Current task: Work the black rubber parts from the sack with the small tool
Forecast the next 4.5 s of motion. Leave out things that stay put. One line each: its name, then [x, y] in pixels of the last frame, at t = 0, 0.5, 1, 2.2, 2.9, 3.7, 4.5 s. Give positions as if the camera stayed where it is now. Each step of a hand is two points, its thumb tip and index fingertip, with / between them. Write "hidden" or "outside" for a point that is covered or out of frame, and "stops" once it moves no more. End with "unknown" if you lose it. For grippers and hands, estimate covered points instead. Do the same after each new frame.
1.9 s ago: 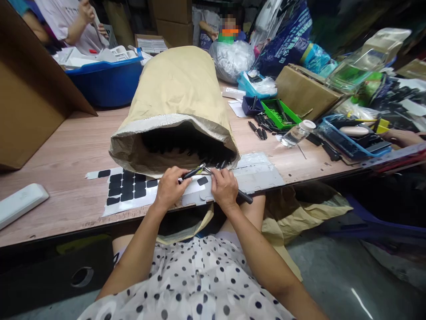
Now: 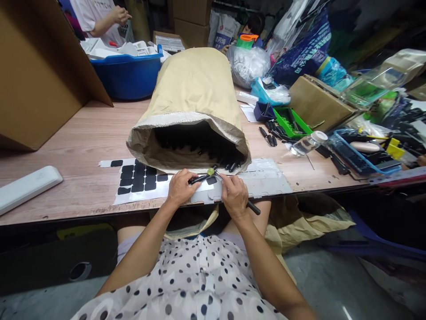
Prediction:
small hammer with yellow-green tip and black grip: [234, 191] [232, 193] [231, 194] [231, 193] [233, 191] [222, 201] [233, 191]
slim black rubber part: [198, 179] [192, 175] [193, 222] hidden hidden hidden hidden
left hand: [196, 183]/[198, 178] [186, 167]/[185, 182] [191, 220]/[193, 221] [190, 152]/[188, 151] [194, 182]/[195, 179] [195, 184]/[197, 180] [190, 188]/[196, 178]
right hand: [224, 181]/[219, 174] [221, 182]/[217, 175] [220, 182]/[217, 175] [218, 181]/[216, 175] [229, 182]/[223, 172] [212, 191]/[204, 180] [223, 180]/[218, 172]

